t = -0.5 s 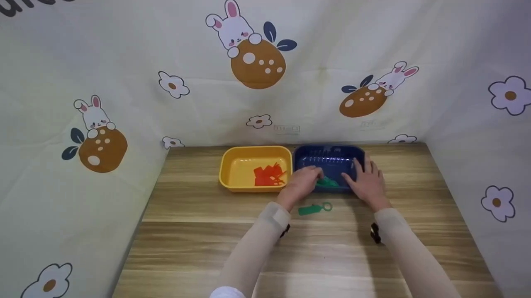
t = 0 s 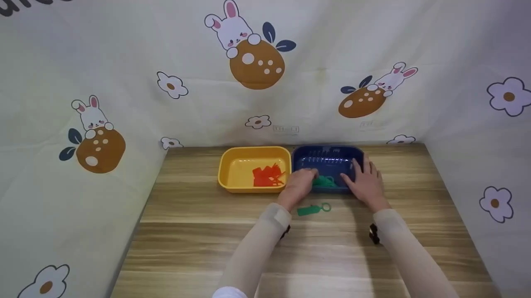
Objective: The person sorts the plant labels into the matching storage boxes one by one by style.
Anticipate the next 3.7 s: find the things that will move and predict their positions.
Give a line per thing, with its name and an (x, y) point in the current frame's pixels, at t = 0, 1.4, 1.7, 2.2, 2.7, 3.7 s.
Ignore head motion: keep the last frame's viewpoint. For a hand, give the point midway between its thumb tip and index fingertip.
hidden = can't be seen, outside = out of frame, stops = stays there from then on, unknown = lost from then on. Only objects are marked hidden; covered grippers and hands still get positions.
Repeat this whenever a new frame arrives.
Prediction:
green plant label with ring: (313, 209) (313, 209) (313, 209) (314, 210) (317, 207) (317, 179)
left hand: (311, 180) (314, 196) (308, 211) (302, 210) (303, 209) (304, 177)

